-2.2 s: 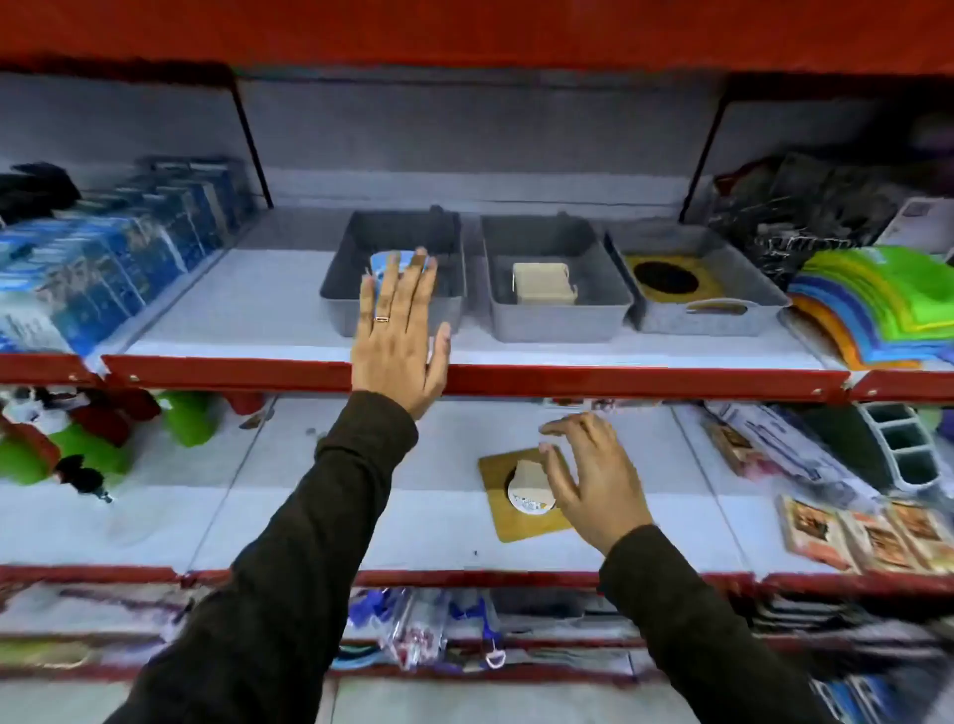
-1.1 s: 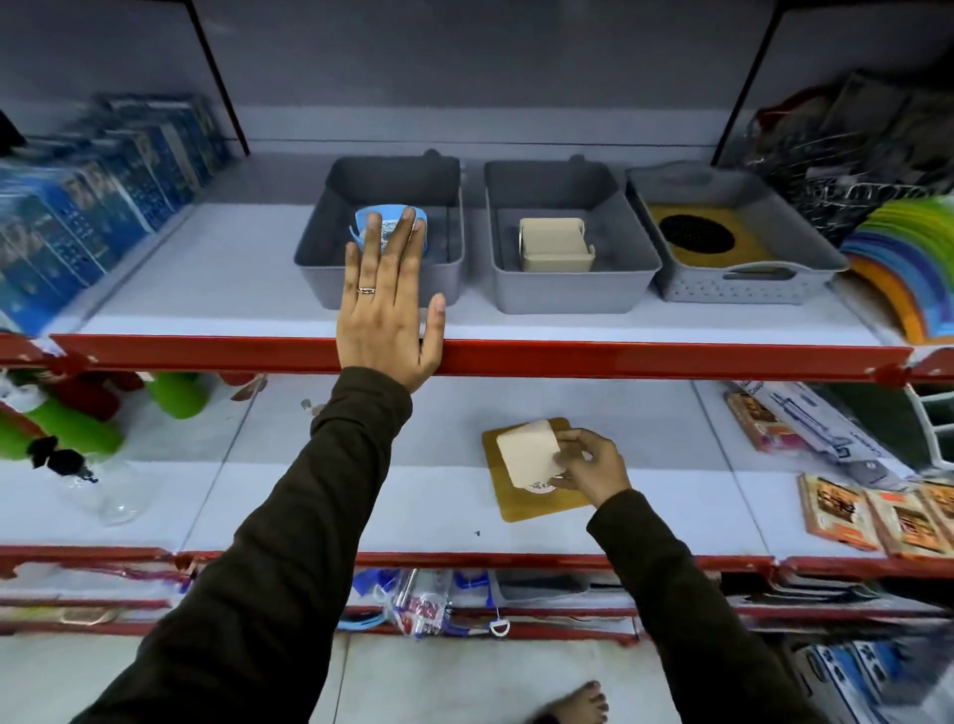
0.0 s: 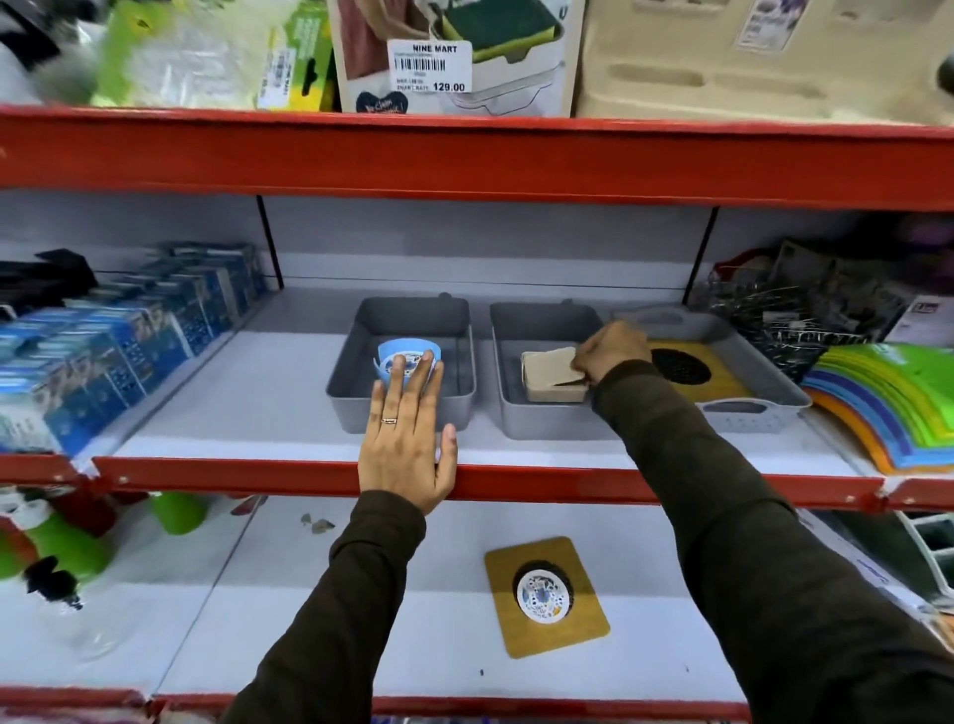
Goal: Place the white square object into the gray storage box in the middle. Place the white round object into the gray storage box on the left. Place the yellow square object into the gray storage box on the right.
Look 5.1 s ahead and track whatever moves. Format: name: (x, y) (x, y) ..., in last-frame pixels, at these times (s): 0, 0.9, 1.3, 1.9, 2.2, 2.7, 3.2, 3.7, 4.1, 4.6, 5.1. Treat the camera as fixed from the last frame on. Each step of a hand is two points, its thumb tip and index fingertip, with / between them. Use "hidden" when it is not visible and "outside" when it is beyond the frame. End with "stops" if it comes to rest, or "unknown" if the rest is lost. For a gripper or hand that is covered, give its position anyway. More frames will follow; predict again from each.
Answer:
white round patterned coaster: (543, 596) (543, 592) (538, 576) (489, 344) (430, 346) (410, 361) stops
yellow square with black mesh circle: (546, 596) (546, 596) (546, 596) (546, 596) (546, 596) (546, 596) (544, 590) (558, 610) (572, 557) (656, 384) (714, 355)
left hand: (445, 424)/(421, 360) (441, 419)/(424, 359) (441, 420)/(416, 356) (440, 421)/(411, 355) (442, 421)/(410, 356) (468, 483)/(464, 423) (501, 613)/(474, 595) (504, 643)/(505, 620) (486, 591)/(490, 564) (572, 414)/(566, 380) (673, 347)/(661, 340)
right hand: (574, 361)/(588, 356) (537, 609)/(565, 584) (566, 588)/(570, 573) (521, 364)/(527, 348) (442, 341)/(442, 337) (565, 434)/(568, 415) (598, 604)/(591, 588) (624, 650)/(617, 617) (654, 615)/(659, 565) (735, 441)/(745, 391) (773, 351)/(768, 353)

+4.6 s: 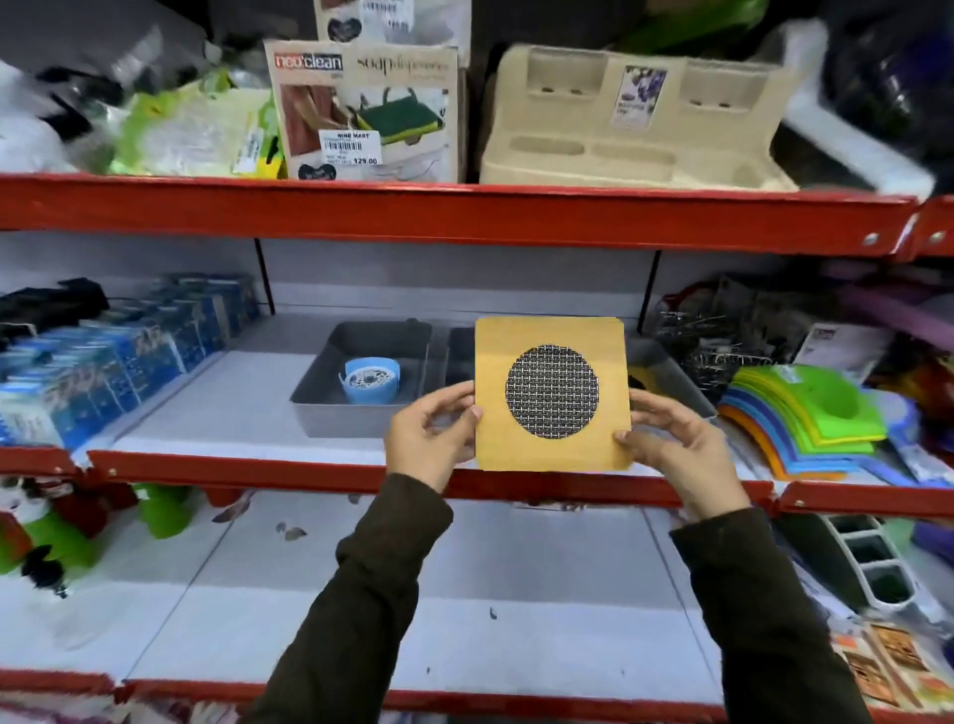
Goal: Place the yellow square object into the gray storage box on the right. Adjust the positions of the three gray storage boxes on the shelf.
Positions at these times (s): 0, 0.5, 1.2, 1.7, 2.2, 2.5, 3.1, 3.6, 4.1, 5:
yellow square with black mesh circle: (552, 393) (634, 375) (612, 394) (612, 394) (612, 394) (612, 394) (612, 394) (612, 394) (612, 394) (623, 389)
left hand: (478, 416)/(475, 388) (593, 367)/(587, 361) (510, 351)/(515, 339) (347, 373)/(344, 365) (339, 354)/(343, 356) (337, 342)/(361, 362) (457, 373)/(471, 351) (485, 379)/(474, 365) (545, 371)/(528, 339) (618, 416)/(598, 398)
right hand: (617, 442)/(623, 399) (684, 372)/(682, 374) (594, 360)/(590, 350) (401, 366)/(379, 364) (378, 356)/(385, 339) (373, 353)/(361, 356) (507, 376)/(497, 362) (513, 378)/(504, 379) (570, 363)/(561, 332) (633, 416)/(624, 403)

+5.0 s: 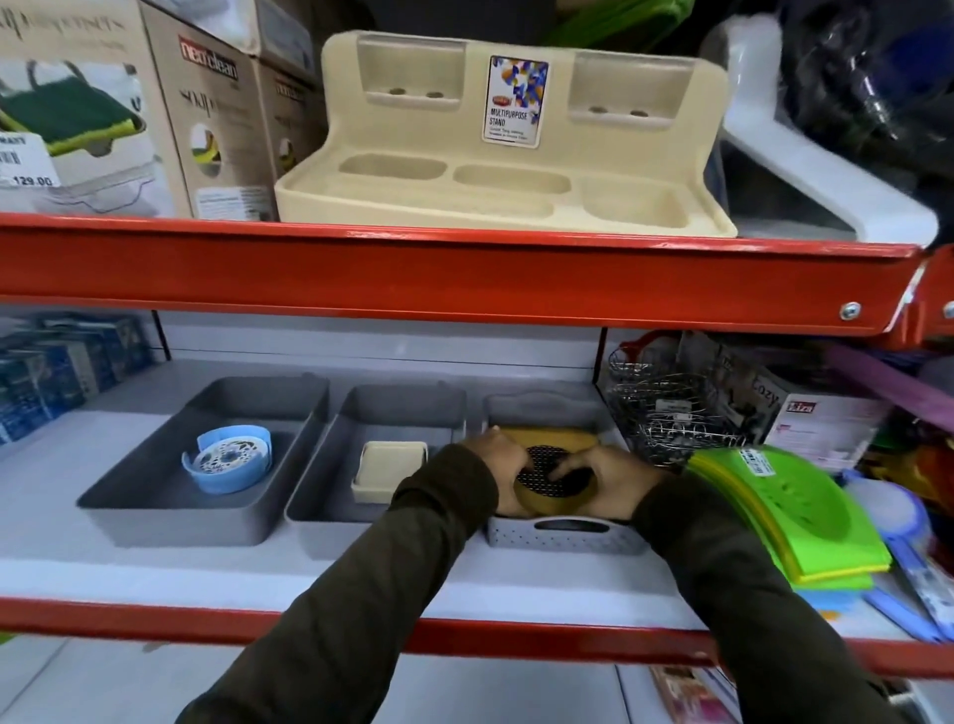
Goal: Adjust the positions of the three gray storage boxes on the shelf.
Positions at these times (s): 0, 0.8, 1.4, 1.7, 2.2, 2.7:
gray plastic storage box: (212, 460) (212, 460) (212, 460) (212, 460) (210, 462) (212, 502)
gray plastic storage box: (380, 467) (380, 467) (381, 471) (376, 510) (358, 528) (352, 533)
gray perforated storage box with handles: (560, 473) (560, 473) (552, 475) (548, 544) (545, 575) (545, 575)
left hand: (540, 512)/(522, 480) (540, 502)/(516, 475) (441, 519)/(426, 528) (414, 632)/(436, 578) (181, 575)/(202, 508) (160, 662)/(221, 570)
right hand: (560, 511)/(554, 489) (567, 513)/(547, 483) (524, 522)/(514, 522) (517, 623)/(505, 586) (379, 672)/(372, 587) (367, 691)/(363, 595)

